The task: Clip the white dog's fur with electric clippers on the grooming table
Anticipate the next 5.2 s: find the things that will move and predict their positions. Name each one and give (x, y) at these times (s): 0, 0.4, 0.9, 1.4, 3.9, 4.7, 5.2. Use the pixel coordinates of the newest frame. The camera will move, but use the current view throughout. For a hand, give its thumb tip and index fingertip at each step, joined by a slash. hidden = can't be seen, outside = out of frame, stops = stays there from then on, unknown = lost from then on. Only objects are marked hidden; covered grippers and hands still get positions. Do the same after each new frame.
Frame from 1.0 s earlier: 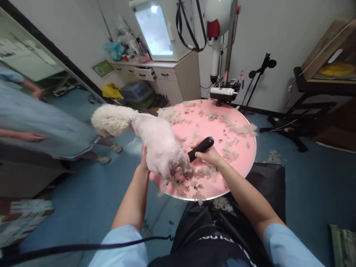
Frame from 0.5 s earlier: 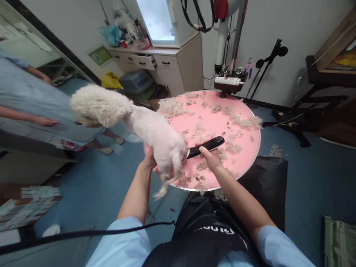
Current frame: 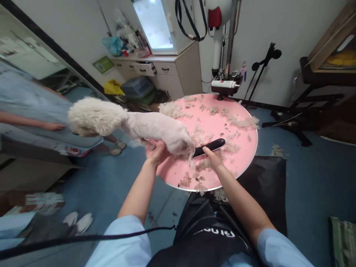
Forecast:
black and white electric clippers: (209, 147) (220, 147) (211, 148) (204, 148) (192, 150) (196, 153) (194, 181)
white dog: hidden (145, 124) (145, 126) (145, 125) (146, 134) (145, 135) (143, 134)
right hand: (203, 147)/(203, 146) (216, 145)/(218, 144) (204, 149)/(209, 145) (197, 151)/(204, 145) (192, 141)/(192, 150) (197, 145)/(193, 153) (186, 183)/(193, 173)

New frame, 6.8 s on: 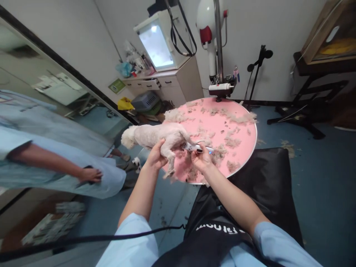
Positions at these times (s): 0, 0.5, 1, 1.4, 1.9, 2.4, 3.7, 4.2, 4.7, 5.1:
black and white electric clippers: (199, 149) (196, 149) (200, 152) (204, 154) (207, 151) (204, 153) (192, 157) (211, 162) (245, 150) (216, 154)
white dog: (156, 136) (156, 136) (157, 139) (159, 139) (157, 139) (154, 138) (156, 128) (155, 129) (155, 128) (158, 130)
left hand: (167, 140)/(173, 139) (167, 140)/(172, 138) (177, 150)/(177, 146) (186, 144)/(184, 146) (190, 146)/(187, 146) (192, 147)/(190, 147) (192, 130)/(193, 128) (196, 129)/(197, 127) (197, 129)/(198, 126) (193, 131)/(196, 131)

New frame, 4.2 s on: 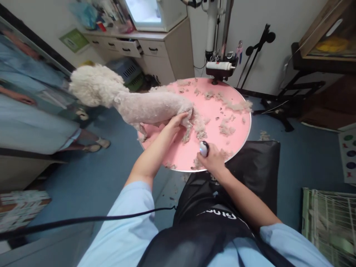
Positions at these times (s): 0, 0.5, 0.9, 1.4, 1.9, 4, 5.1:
black and white electric clippers: (204, 150) (239, 140) (211, 143) (198, 131) (200, 120) (228, 135) (228, 130)
white dog: (139, 108) (139, 106) (143, 109) (141, 111) (132, 111) (136, 109) (139, 106)
left hand: (189, 114)/(189, 111) (190, 114)/(191, 111) (186, 115)/(189, 116) (200, 110)/(199, 111) (203, 104)/(197, 115) (207, 112)/(204, 111) (207, 110)/(205, 111)
right hand: (200, 152)/(203, 145) (226, 145)/(232, 139) (205, 146)/(207, 142) (197, 133)/(194, 125) (195, 127)/(192, 120) (220, 135)/(231, 132) (225, 131)/(229, 126)

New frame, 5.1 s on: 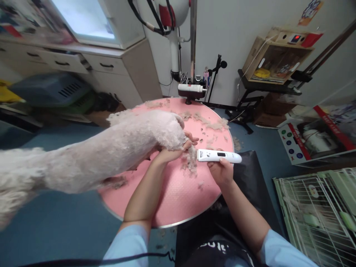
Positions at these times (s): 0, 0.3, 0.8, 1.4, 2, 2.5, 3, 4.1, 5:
black and white electric clippers: (219, 156) (217, 156) (216, 175) (224, 178) (215, 186) (214, 186) (211, 185) (203, 177) (201, 184)
white dog: (97, 157) (98, 157) (96, 157) (93, 160) (95, 159) (94, 156) (90, 156) stops
left hand: (195, 141)/(191, 140) (196, 142)/(192, 140) (196, 141)/(195, 135) (198, 139)/(195, 135) (198, 136)/(196, 135) (196, 133)/(192, 132) (193, 133)/(190, 131) (192, 132)/(188, 131) (189, 132)/(185, 140)
right hand: (217, 159)/(218, 150) (216, 157)/(214, 151) (206, 180)/(214, 167) (213, 181)/(223, 170) (200, 189)/(211, 177) (199, 187)/(213, 176) (197, 186)/(210, 174) (193, 176)/(202, 167) (198, 182)/(197, 179)

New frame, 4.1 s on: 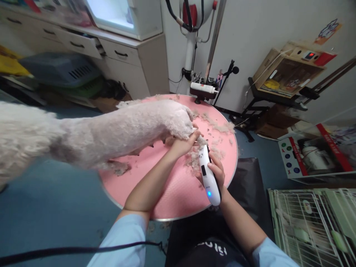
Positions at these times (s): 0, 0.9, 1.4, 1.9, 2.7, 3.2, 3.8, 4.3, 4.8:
black and white electric clippers: (209, 175) (204, 182) (200, 177) (199, 177) (205, 183) (204, 180) (229, 168) (219, 180) (217, 180)
left hand: (202, 130)/(198, 129) (199, 129)/(194, 137) (197, 127)/(192, 136) (196, 128)/(192, 136) (198, 125)/(192, 133) (196, 124)/(191, 128) (197, 143)/(198, 136) (204, 143)/(202, 133) (203, 142)/(201, 134)
right hand: (197, 173)/(209, 165) (200, 180)/(202, 176) (196, 176)/(196, 175) (194, 177)/(192, 173) (197, 180)/(200, 177) (196, 179)/(198, 173) (222, 177)/(223, 162) (204, 178)/(219, 168) (203, 180)/(216, 165)

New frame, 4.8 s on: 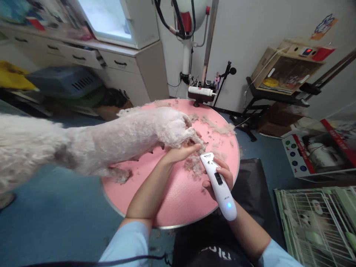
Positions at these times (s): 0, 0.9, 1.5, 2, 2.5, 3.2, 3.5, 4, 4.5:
black and white electric clippers: (218, 185) (220, 185) (223, 169) (229, 156) (221, 154) (215, 163) (216, 166) (224, 167) (205, 148)
white dog: (103, 145) (104, 147) (103, 147) (107, 146) (113, 142) (110, 146) (115, 148) (121, 153) (123, 151)
left hand: (203, 146)/(200, 138) (205, 144)/(199, 144) (201, 144)/(199, 146) (200, 145)/(197, 144) (200, 149)/(197, 145) (183, 135)/(182, 146) (185, 148)/(188, 149) (187, 152)/(188, 151) (188, 152)/(187, 151)
right hand: (204, 185)/(217, 169) (207, 175)/(215, 173) (208, 164)/(206, 155) (221, 156)/(222, 150) (216, 154)/(214, 147) (207, 162)/(208, 158) (211, 164)/(210, 162) (218, 171)/(215, 161) (199, 163)/(196, 157)

